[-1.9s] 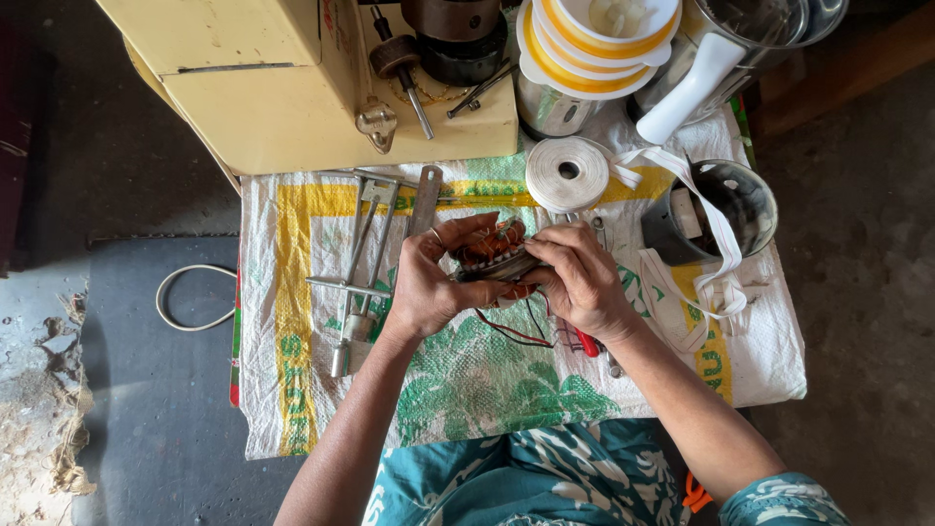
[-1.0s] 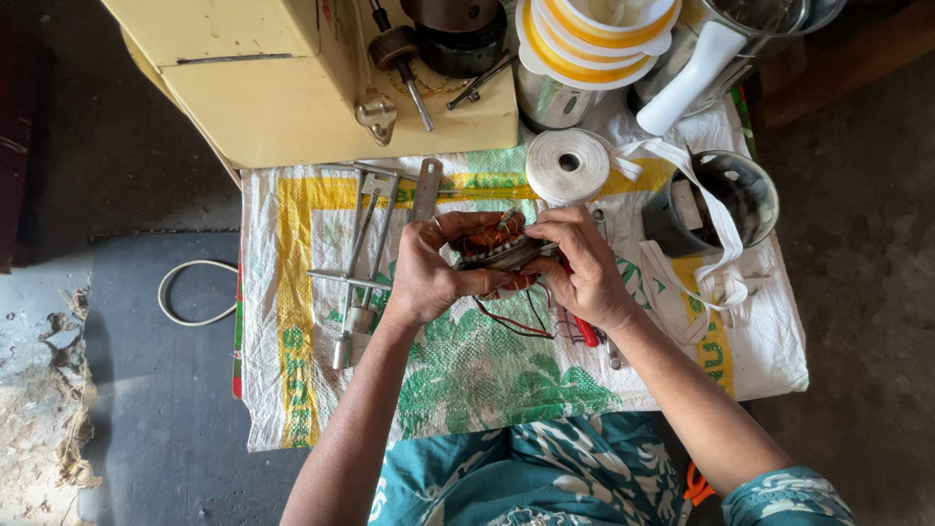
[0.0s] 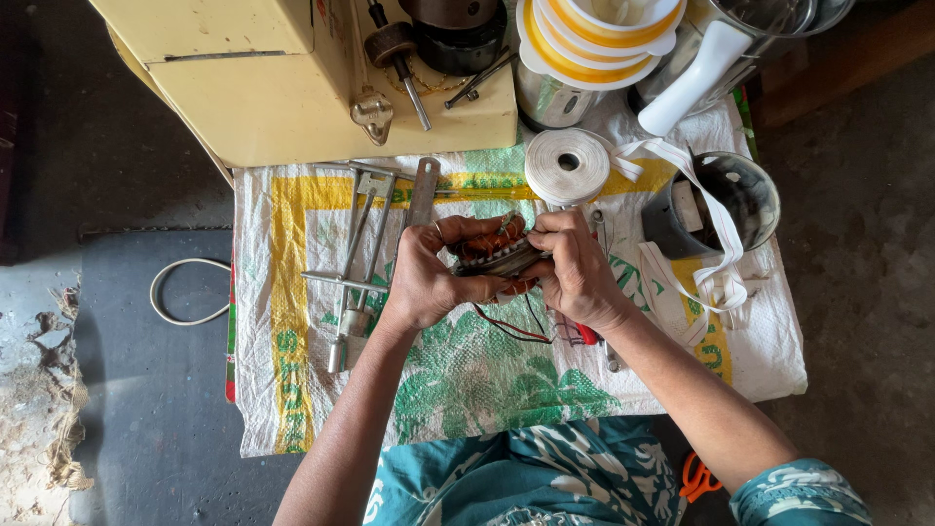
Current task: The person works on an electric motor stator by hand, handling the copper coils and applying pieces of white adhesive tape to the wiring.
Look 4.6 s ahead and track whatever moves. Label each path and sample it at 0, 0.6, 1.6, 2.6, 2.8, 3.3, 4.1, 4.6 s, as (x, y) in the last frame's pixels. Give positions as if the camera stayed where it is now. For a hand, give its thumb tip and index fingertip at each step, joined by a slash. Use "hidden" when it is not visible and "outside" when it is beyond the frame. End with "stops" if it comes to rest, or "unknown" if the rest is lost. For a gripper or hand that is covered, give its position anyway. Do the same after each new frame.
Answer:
copper-wound motor stator: (498, 254) (502, 255) (522, 260) (523, 254) (523, 251) (532, 239) (548, 268) (535, 275)
left hand: (507, 290)/(497, 224) (495, 306)/(489, 222) (550, 322)/(492, 191) (537, 302)/(526, 191) (534, 309)/(524, 189) (537, 237)/(529, 176) (536, 250)/(506, 187) (512, 265)/(486, 206)
right hand: (528, 256)/(538, 241) (550, 247)/(538, 232) (572, 234)/(560, 204) (557, 259)/(560, 220) (558, 248)/(563, 221) (577, 217)/(561, 188) (576, 211)/(543, 208) (591, 186)/(559, 176)

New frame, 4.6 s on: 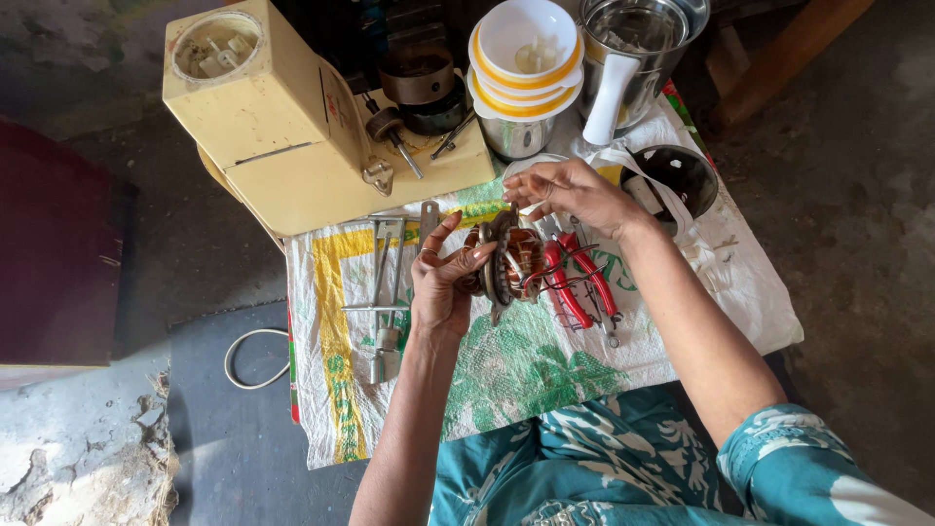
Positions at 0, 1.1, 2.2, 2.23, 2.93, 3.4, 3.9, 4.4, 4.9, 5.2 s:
copper-wound motor stator: (504, 263) (492, 261) (489, 247) stops
left hand: (480, 254)/(459, 218) (432, 241)/(443, 224) (472, 240)/(437, 213) (474, 240)/(442, 214) (436, 241)/(440, 249) (438, 243)/(441, 254) (457, 251)/(453, 252) (451, 247)/(452, 252) stops
right hand: (529, 184)/(510, 184) (512, 225)/(511, 242) (526, 218)/(524, 204) (523, 229)/(522, 206) (521, 229)/(521, 221) (527, 223)/(529, 216) (513, 237)/(525, 228) (510, 232)/(512, 234) (510, 229)/(511, 237) (513, 225)/(523, 238)

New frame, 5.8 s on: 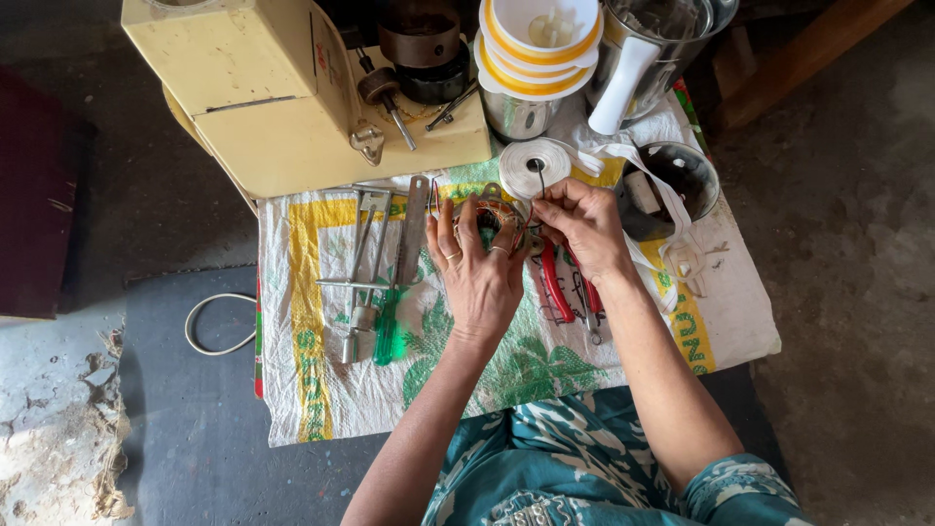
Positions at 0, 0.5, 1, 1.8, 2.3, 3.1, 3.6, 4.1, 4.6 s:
left hand: (524, 245)/(509, 217) (521, 260)/(520, 254) (517, 277)/(529, 253) (482, 284)/(491, 254) (476, 281)/(484, 253) (460, 277)/(427, 248) (564, 308)/(557, 278) (402, 275)/(415, 287) (446, 248)/(451, 260)
right hand: (536, 205)/(537, 202) (546, 193)/(544, 193) (545, 213)/(542, 217) (514, 283)/(508, 276) (500, 288)/(507, 283) (646, 196)/(663, 175) (563, 221)/(560, 205) (604, 175)/(622, 158) (651, 139)/(645, 159)

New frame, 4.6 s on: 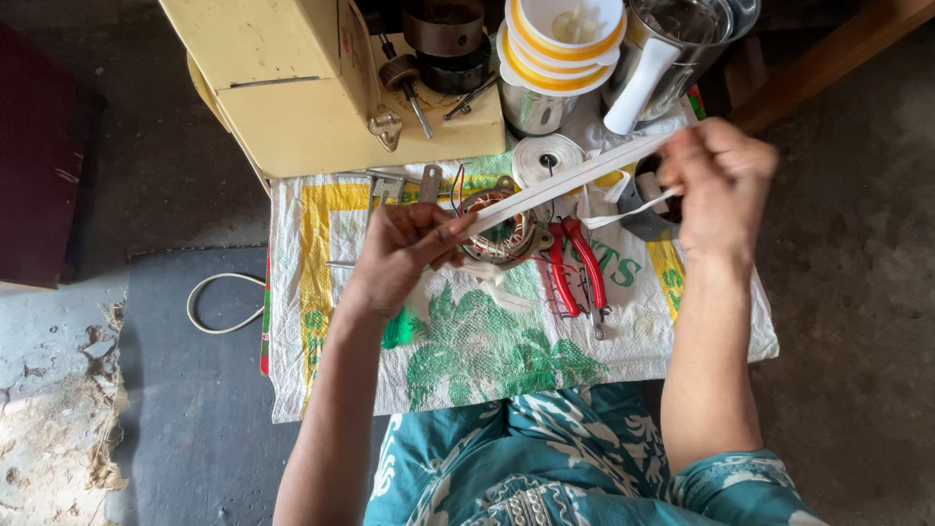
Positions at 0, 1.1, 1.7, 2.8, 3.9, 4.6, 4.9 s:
left hand: (465, 224)/(468, 237) (506, 295)/(513, 304) (492, 334)/(514, 317) (485, 276)/(488, 274) (504, 279)/(446, 235) (526, 267)/(435, 195) (527, 263)/(426, 191)
right hand: (674, 130)/(666, 149) (727, 157)/(727, 172) (502, 330)/(493, 310) (510, 284)/(511, 278) (633, 89)/(619, 93) (571, 227)/(570, 224) (571, 222)/(571, 221)

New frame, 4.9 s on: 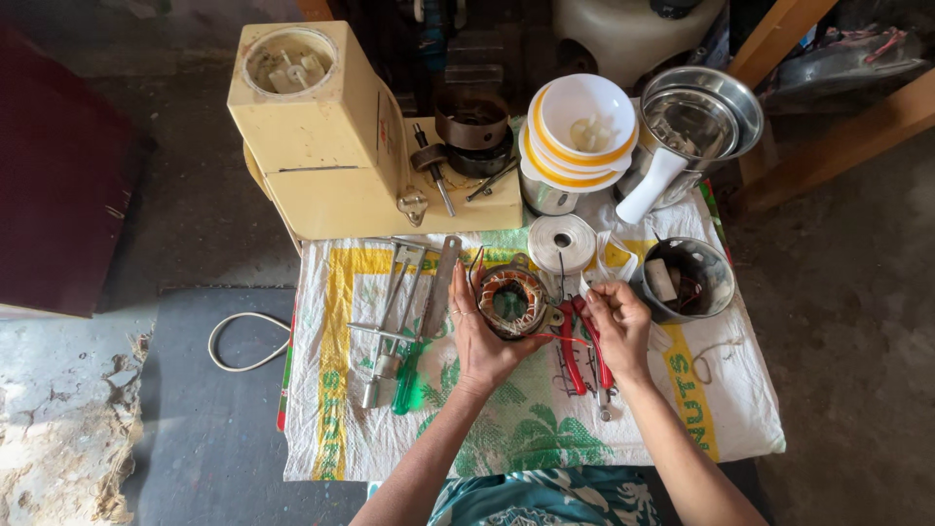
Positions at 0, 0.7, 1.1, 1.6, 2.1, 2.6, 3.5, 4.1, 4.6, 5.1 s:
copper-wound motor stator: (511, 301) (490, 288) (467, 247) (420, 218) (507, 297) (502, 299) stops
left hand: (547, 339)/(454, 264) (528, 321)/(429, 244) (508, 285)/(403, 200) (464, 260)/(337, 169) (531, 329)/(457, 250) (537, 336)/(450, 259) (540, 353)/(538, 325) (520, 373)/(532, 355) (521, 384)/(535, 358) (490, 313)/(464, 287)
right hand: (591, 297)/(591, 296) (583, 295)/(582, 295) (589, 290)/(590, 292) (595, 290)/(594, 294) (591, 295)/(590, 298) (593, 294)/(595, 295) (585, 292)/(589, 297) (583, 296)/(587, 298) (569, 311)/(573, 315) (572, 290)/(576, 295)

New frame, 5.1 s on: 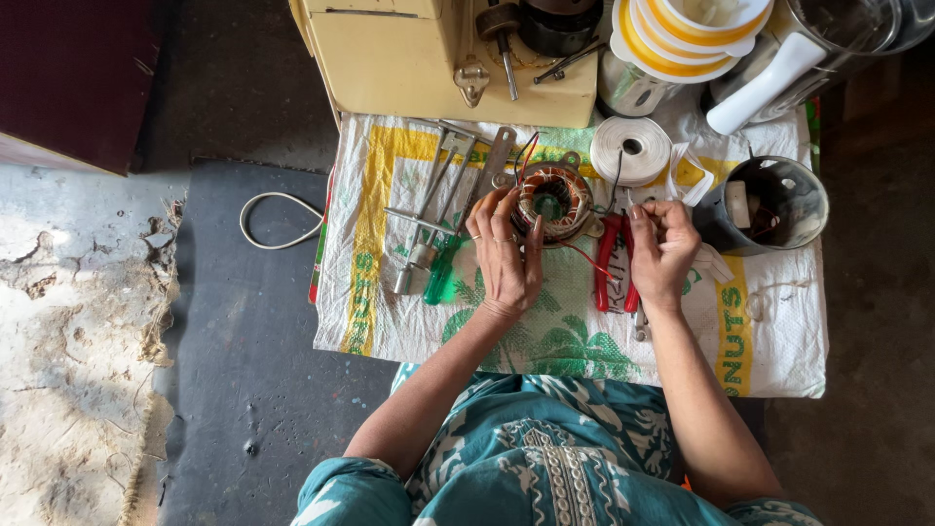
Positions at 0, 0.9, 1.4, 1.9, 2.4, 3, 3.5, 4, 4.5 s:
copper-wound motor stator: (551, 202) (542, 204) (539, 213) (538, 214) (539, 219) (543, 211) (556, 200) stops
roll of white tape: (631, 149) (631, 149) (631, 149) (631, 149) (626, 151) (758, 128) (698, 216) (690, 135) (745, 120)
left hand: (541, 220)/(516, 186) (492, 206)/(473, 178) (493, 190)/(496, 198) (495, 197)/(493, 207) (497, 205)/(493, 210) (496, 197)/(493, 202) (677, 304)/(637, 197) (535, 275)/(541, 294) (331, 256)/(343, 253)
right hand: (634, 207)/(637, 214) (668, 213)/(662, 223) (628, 231)/(633, 236) (631, 196)/(650, 186) (595, 184)/(649, 133) (805, 153)/(767, 93) (766, 276)/(683, 163) (695, 161)/(701, 139) (781, 134)/(744, 101)

